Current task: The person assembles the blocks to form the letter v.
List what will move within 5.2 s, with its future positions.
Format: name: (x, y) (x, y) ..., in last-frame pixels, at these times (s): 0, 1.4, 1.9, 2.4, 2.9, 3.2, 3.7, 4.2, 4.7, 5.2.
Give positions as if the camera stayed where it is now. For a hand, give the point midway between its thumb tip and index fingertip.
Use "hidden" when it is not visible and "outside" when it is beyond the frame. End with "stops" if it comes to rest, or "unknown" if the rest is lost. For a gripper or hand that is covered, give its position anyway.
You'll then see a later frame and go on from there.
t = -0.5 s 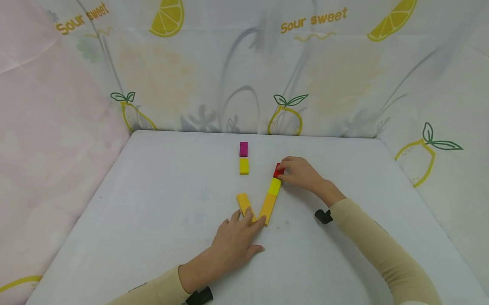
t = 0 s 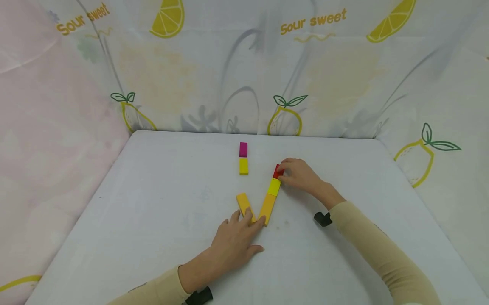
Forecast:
left hand: (261, 236) (257, 232) (251, 224) (240, 208) (236, 192) (234, 185) (233, 177) (237, 170) (239, 168) (242, 167)

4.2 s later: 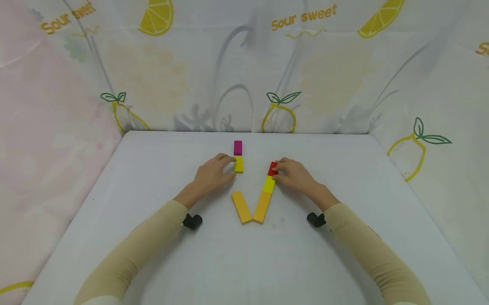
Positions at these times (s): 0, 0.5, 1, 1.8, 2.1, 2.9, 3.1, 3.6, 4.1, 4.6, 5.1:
small yellow block: (238, 164) (239, 165) (239, 165) (238, 166) (237, 169) (232, 174) (231, 176) (230, 180) stops
left hand: (231, 168) (234, 166) (236, 166) (235, 169) (234, 171) (229, 177) (229, 178) (228, 181) (228, 183) stops

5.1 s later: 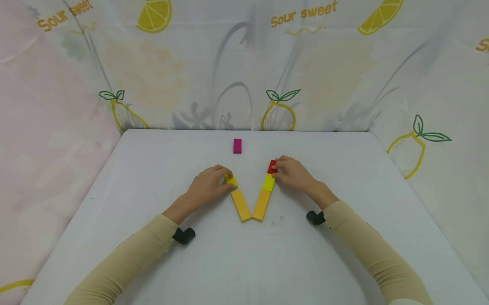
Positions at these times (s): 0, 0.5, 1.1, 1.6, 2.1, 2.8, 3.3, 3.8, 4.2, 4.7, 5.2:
left hand: (229, 183) (229, 185) (229, 185) (230, 186) (230, 187) (230, 184) (227, 174) (226, 166) (226, 159) (228, 151) (232, 147)

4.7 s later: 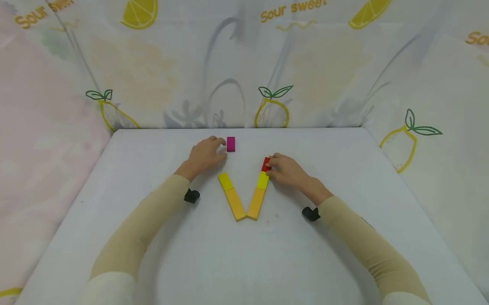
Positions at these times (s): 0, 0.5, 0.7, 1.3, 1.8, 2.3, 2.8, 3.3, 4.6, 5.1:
purple block: (231, 144) (231, 144) (231, 144) (231, 144) (230, 145) (226, 148) (224, 151) (223, 154) (220, 163) (220, 164)
left hand: (221, 150) (225, 146) (226, 146) (226, 147) (225, 149) (222, 151) (219, 155) (218, 158) (215, 167) (215, 168)

